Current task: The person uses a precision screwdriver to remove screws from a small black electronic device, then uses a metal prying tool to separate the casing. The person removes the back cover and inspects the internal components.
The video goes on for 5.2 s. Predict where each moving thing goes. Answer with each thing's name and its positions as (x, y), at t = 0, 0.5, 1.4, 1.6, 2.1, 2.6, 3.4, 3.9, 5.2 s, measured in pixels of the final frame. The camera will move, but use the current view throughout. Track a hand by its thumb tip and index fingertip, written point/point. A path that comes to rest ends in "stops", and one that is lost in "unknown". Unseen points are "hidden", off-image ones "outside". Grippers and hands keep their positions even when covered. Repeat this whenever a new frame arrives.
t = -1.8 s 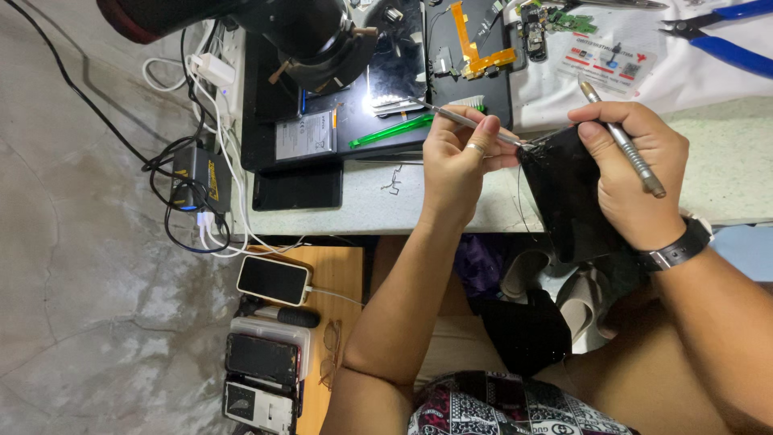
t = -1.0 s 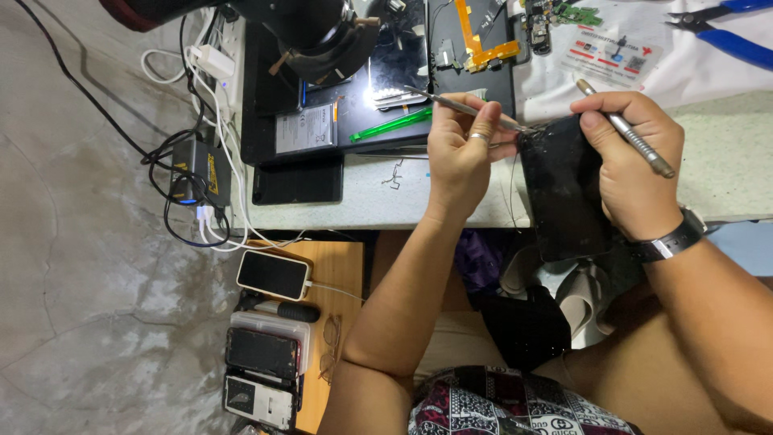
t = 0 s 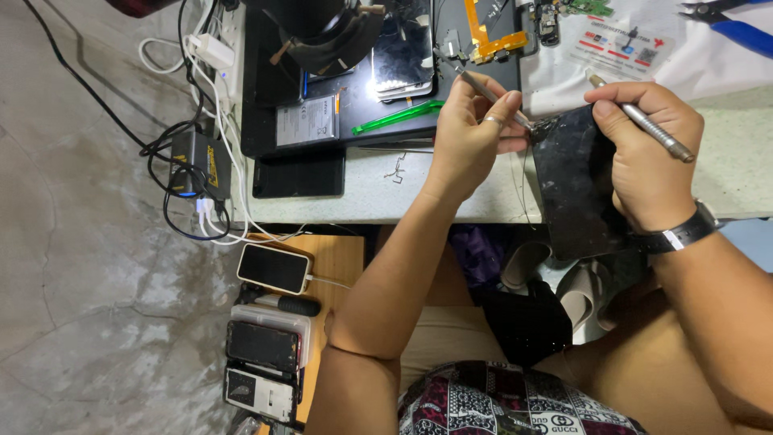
black smartphone: (575, 181) (570, 182) (553, 167) (562, 146) (433, 185) (445, 175) (447, 177) (448, 177) (446, 185)
thin metal prying tool: (489, 95) (479, 100) (474, 104) (494, 86) (574, 76) (596, 82) (583, 93) (580, 93) (574, 89)
silver precision tool with knurled handle: (643, 120) (641, 123) (639, 130) (642, 133) (652, 141) (748, 101) (723, 141) (719, 141) (715, 134)
left hand: (514, 94)/(503, 94) (505, 98)/(493, 100) (509, 94)/(506, 100) (533, 93)/(518, 89) (583, 109)/(575, 70) (605, 117)/(588, 103) (599, 116)/(592, 104) (602, 115)/(590, 101) (598, 113)/(583, 98)
right hand: (596, 104)/(594, 97) (593, 107)/(596, 98) (609, 112)/(615, 108) (610, 107)/(618, 106) (621, 116)/(611, 122) (724, 100)/(724, 95) (662, 127)/(666, 136) (652, 123)/(660, 137) (633, 129)/(638, 135)

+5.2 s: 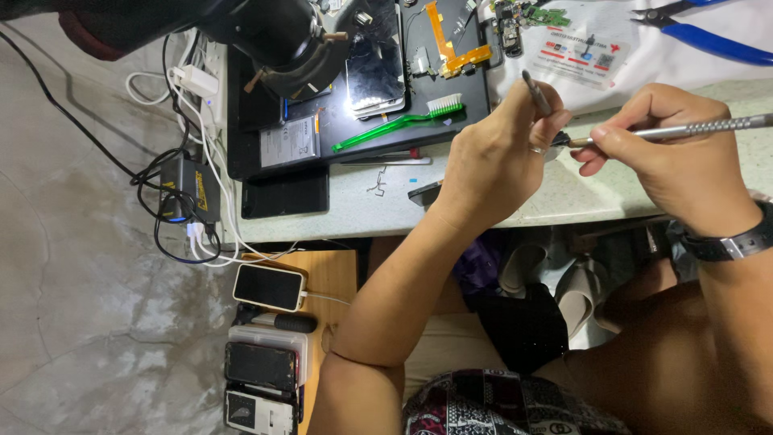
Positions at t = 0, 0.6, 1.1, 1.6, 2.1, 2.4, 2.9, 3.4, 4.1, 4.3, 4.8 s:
thin metal prying tool: (537, 97) (513, 129) (512, 128) (514, 134) (524, 148) (522, 156) (529, 144) (522, 115) (524, 118) stops
silver precision tool with knurled handle: (676, 130) (676, 124) (676, 119) (676, 115) (681, 116) (680, 114) (679, 115) (677, 116) (690, 151) (692, 150) (679, 156)
left hand: (563, 117)/(546, 104) (545, 138)/(537, 133) (545, 139)/(537, 133) (548, 142)/(534, 135) (548, 155)/(540, 144) (544, 160)/(551, 151) (547, 155)/(545, 145) (549, 141)/(538, 127) (554, 141)/(538, 131) stops
right hand: (600, 130)/(606, 135) (604, 129)/(613, 142) (604, 127)/(608, 140) (602, 126)/(607, 138) (600, 128)/(605, 133) (601, 127)/(603, 132) (601, 128)/(606, 133) (600, 128)/(604, 138) (633, 152)/(635, 162) (632, 142)/(644, 133) (612, 170)/(621, 157)

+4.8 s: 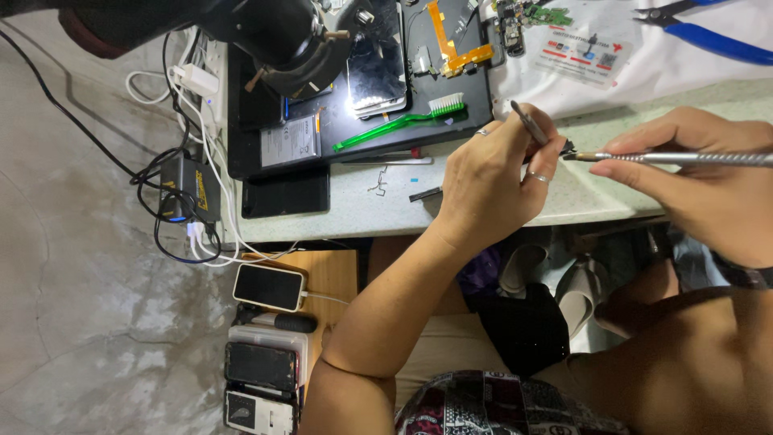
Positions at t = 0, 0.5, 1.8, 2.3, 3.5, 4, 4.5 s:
thin metal prying tool: (530, 124) (531, 128) (529, 131) (525, 131) (509, 142) (510, 151) (528, 179)
silver precision tool with knurled handle: (682, 158) (681, 162) (676, 147) (677, 148) (671, 160) (674, 165) (668, 167)
left hand: (559, 144)/(544, 137) (556, 147)/(544, 139) (557, 148)/(544, 139) (558, 145)/(543, 140) (545, 147)/(535, 141) (544, 155)/(537, 151) (547, 172)/(545, 162)
right hand: (615, 172)/(624, 159) (603, 159)/(611, 149) (591, 155)/(605, 137) (611, 152)/(628, 149) (590, 162)/(593, 150) (586, 160)/(594, 154) (580, 162)/(589, 151)

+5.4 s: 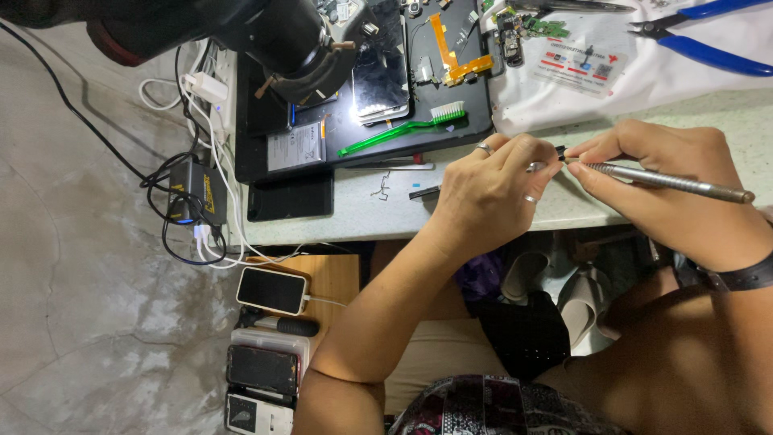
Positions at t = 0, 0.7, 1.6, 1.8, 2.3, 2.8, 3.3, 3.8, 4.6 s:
black smartphone: (424, 193) (421, 195) (421, 195) (421, 195) (533, 162) (415, 194) stops
thin metal prying tool: (534, 167) (521, 129) (514, 126) (514, 133) (482, 143) (496, 158) (511, 168) (514, 132) (507, 139)
silver precision tool with knurled handle: (658, 179) (655, 180) (664, 169) (662, 171) (651, 176) (650, 174) (646, 176) (648, 177) (665, 158)
left hand: (549, 169)/(543, 158) (544, 150)/(535, 142) (545, 145)/(531, 137) (540, 147)/(531, 141) (517, 153)/(517, 152) (533, 161)/(528, 156) (535, 170)/(531, 159) (537, 150)/(526, 142) (531, 147)/(525, 142)
right hand: (578, 172)/(588, 163) (574, 172)/(587, 160) (575, 170)/(579, 156) (571, 169)/(580, 157) (569, 168)/(574, 157) (567, 167)/(575, 154) (565, 169)/(574, 155) (567, 170)/(576, 156) (583, 153)/(595, 149)

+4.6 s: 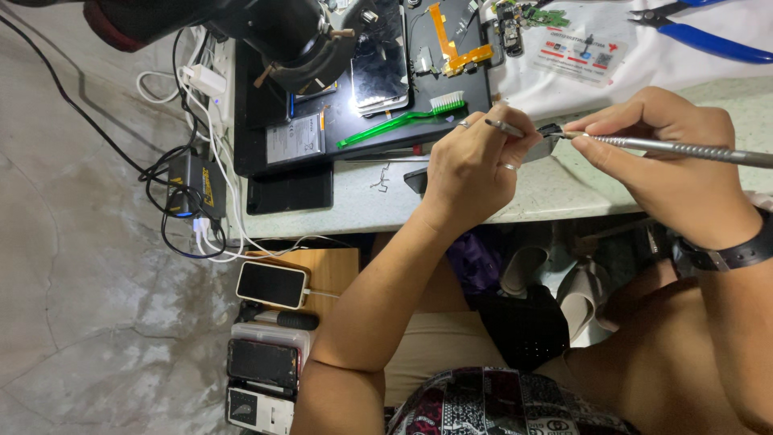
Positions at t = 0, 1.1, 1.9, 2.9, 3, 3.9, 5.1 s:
thin metal prying tool: (507, 128) (508, 134) (512, 144) (512, 146) (510, 148) (498, 163) (501, 133)
silver precision tool with knurled handle: (664, 146) (635, 188) (629, 192) (663, 155) (662, 159) (665, 133) (661, 139)
left hand: (531, 136)/(525, 130) (535, 139)/(524, 135) (527, 147)/(526, 147) (537, 150)/(528, 145) (537, 148)/(529, 145) (542, 157)/(540, 150) (536, 145)/(527, 140)
right hand: (583, 142)/(595, 138) (573, 160)/(590, 157) (566, 157)/(583, 151) (575, 149)/(584, 142) (577, 153)/(585, 146) (577, 140)/(588, 139) (575, 148)/(587, 144)

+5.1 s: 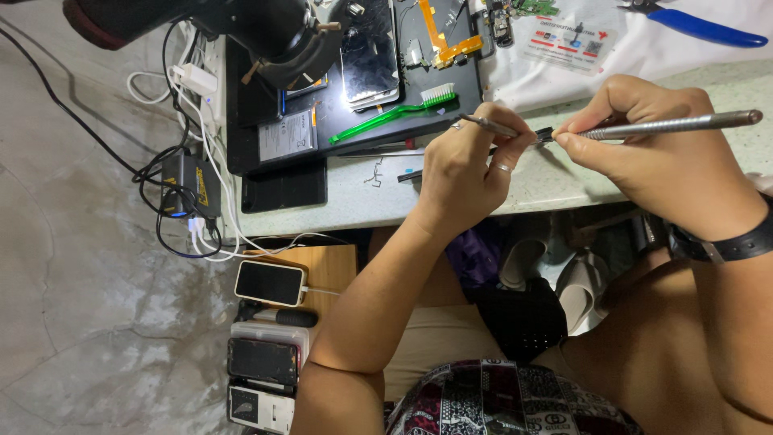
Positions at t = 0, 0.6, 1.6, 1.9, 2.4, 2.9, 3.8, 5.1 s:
thin metal prying tool: (492, 126) (489, 160) (495, 209) (495, 205) (491, 194) (486, 192) (497, 108) (496, 122)
silver precision tool with knurled handle: (655, 127) (657, 128) (652, 140) (638, 178) (650, 167) (652, 168) (645, 172) (636, 155)
left hand: (528, 137)/(518, 132) (531, 158)/(524, 150) (520, 173)/(530, 165) (516, 175)/(529, 163) (525, 166)/(527, 155) (529, 164)/(531, 156) (536, 128)/(517, 121) (531, 135)/(515, 129)
right hand: (567, 139)/(580, 135) (569, 141)/(582, 138) (569, 146)/(581, 140) (565, 155)/(577, 148) (568, 153)/(574, 146) (565, 155)/(575, 148) (566, 154)/(576, 150) (560, 152)/(570, 145)

